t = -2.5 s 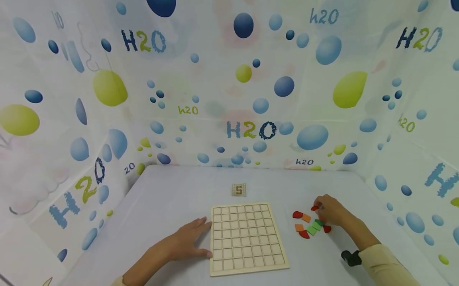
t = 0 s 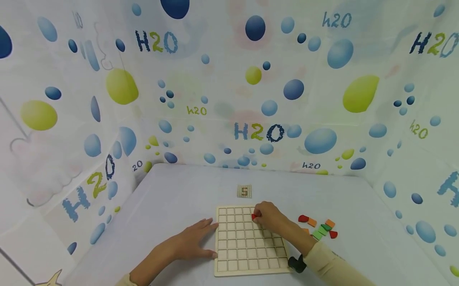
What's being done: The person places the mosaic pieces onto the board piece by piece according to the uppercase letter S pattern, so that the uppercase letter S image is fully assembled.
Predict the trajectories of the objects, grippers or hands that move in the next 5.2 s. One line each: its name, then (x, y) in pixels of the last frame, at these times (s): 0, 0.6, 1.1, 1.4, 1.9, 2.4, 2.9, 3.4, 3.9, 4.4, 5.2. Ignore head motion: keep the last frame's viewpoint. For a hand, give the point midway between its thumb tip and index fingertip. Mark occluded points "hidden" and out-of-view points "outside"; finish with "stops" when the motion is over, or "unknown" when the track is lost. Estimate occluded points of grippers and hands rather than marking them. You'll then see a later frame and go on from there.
orange square mosaic piece: (312, 222) (312, 222) (312, 222) (312, 221) (311, 220) (309, 216) (288, 209) (252, 214) (248, 216) stops
right hand: (249, 220) (258, 216) (301, 216) (305, 221) (304, 220) (303, 216) (281, 211) (245, 215) (241, 219) (241, 219) (254, 212)

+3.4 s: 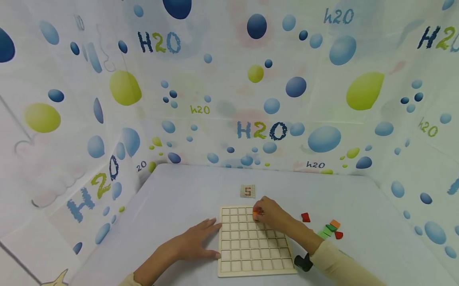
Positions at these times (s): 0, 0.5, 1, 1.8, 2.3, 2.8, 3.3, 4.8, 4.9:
red quarter-circle mosaic piece: (305, 216) (305, 216) (305, 216) (305, 216) (305, 216) (300, 215) (296, 214) (271, 209) (265, 210)
right hand: (249, 215) (244, 219) (244, 219) (258, 211) (297, 219) (295, 217) (289, 217) (266, 211) (259, 212)

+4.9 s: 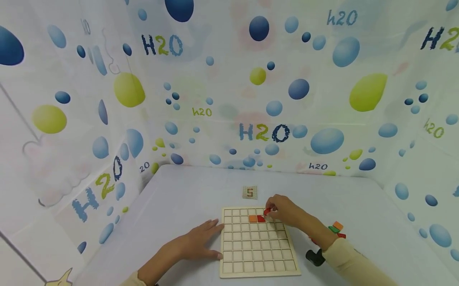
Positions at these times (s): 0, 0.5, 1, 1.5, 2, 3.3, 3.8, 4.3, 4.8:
red quarter-circle mosaic piece: (267, 211) (245, 216) (243, 219) stops
light green square mosaic piece: (325, 237) (325, 237) (325, 237) (325, 237) (325, 237) (318, 226) (316, 224) (316, 223) (310, 217)
right hand: (261, 213) (240, 219) (239, 222) (242, 221) (280, 215) (310, 228) (309, 226) (308, 224) (301, 219)

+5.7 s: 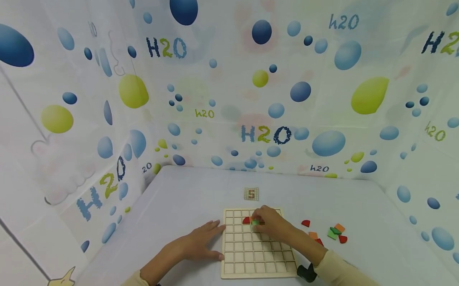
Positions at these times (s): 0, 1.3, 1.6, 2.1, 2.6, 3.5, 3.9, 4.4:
light green square mosaic piece: (255, 223) (246, 228) stops
red quarter-circle mosaic piece: (306, 223) (306, 223) (306, 223) (306, 223) (305, 221) (301, 220) (294, 219) (268, 227)
right hand: (247, 225) (243, 229) (264, 221) (301, 224) (297, 223) (295, 222) (287, 222) (261, 229)

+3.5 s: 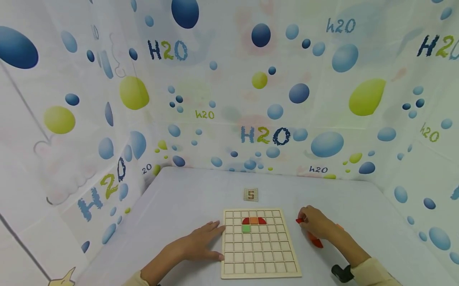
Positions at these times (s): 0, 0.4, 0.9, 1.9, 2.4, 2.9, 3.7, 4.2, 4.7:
red quarter-circle mosaic piece: (300, 220) (294, 219) (268, 227) (247, 235) stops
right hand: (294, 222) (286, 222) (260, 230) (241, 241) (240, 240) (240, 240) (241, 240) (243, 240) (282, 230)

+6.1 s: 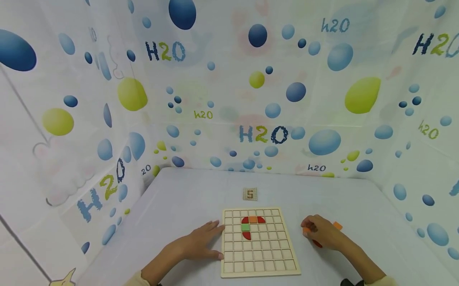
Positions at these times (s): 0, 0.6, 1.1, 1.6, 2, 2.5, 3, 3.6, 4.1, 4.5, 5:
orange square mosaic piece: (306, 231) (300, 230) (269, 233) (256, 234) stops
right hand: (297, 230) (291, 229) (260, 233) (249, 239) (250, 239) (249, 240) (269, 233) (309, 244) (305, 241) (305, 242) (302, 240)

